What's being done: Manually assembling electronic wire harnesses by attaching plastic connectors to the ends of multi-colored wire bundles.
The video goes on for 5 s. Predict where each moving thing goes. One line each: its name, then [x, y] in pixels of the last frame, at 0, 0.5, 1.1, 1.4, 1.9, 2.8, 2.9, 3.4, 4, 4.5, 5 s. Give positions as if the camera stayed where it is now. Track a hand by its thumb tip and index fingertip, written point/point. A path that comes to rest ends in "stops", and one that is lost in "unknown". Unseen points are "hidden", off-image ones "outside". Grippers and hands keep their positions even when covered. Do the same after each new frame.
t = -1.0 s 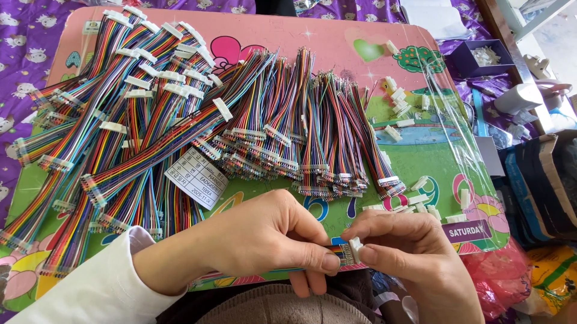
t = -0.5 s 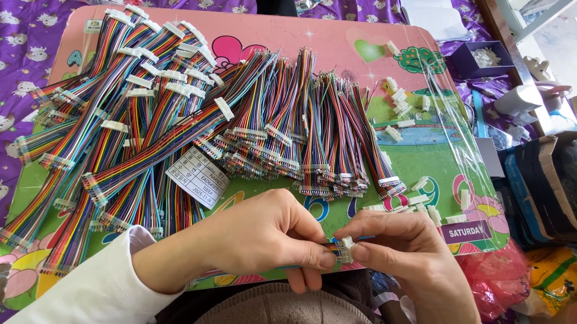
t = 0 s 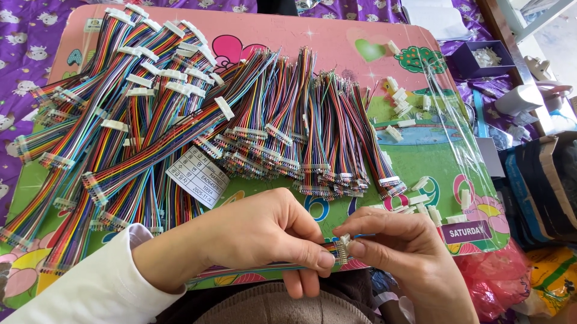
multi-colored wire bundle: [330, 249] [329, 251] [327, 246] [324, 242] [320, 235] [320, 236] [320, 236] [319, 233] [320, 235] [309, 233] [320, 230]
white plastic connector: [344, 247] [343, 249] [343, 247] [339, 244] [333, 236] [333, 238] [334, 237] [331, 235] [332, 237] [338, 228] [339, 227]
left hand: [331, 265]/[321, 280] [331, 267]/[322, 280] [332, 260]/[313, 278] [325, 255]/[300, 272] [322, 244]/[289, 259] [324, 250]/[293, 264] [324, 250]/[294, 264] [322, 245]/[295, 261] [323, 245]/[295, 261] [324, 218]/[324, 228] [320, 217]/[312, 233]
right hand: [348, 246]/[338, 236] [347, 250]/[335, 239] [347, 252]/[336, 232] [341, 247]/[336, 228] [334, 240]/[332, 227] [336, 238]/[330, 227] [337, 238]/[330, 227] [334, 240]/[331, 225] [334, 242]/[329, 228] [340, 232]/[338, 218] [343, 231]/[338, 216]

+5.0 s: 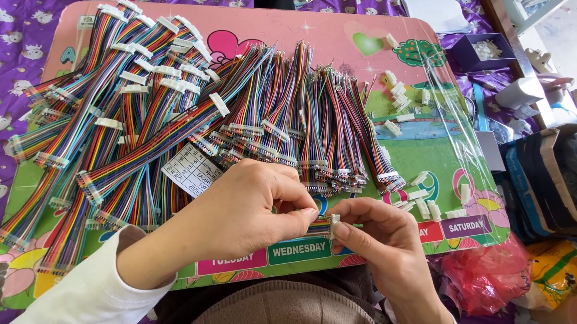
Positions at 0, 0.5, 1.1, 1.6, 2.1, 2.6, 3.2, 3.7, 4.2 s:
multi-colored wire bundle: [314, 229] [316, 228] [322, 223] [323, 222] [322, 217] [306, 230] [314, 226] [316, 214] [313, 213]
left hand: [314, 215]/[306, 231] [316, 214]/[307, 230] [317, 225]/[294, 236] [318, 223]/[291, 241] [327, 221]/[300, 238] [314, 214]/[301, 223] [322, 212]/[301, 220] [317, 221]/[303, 225] [323, 220]/[300, 224]

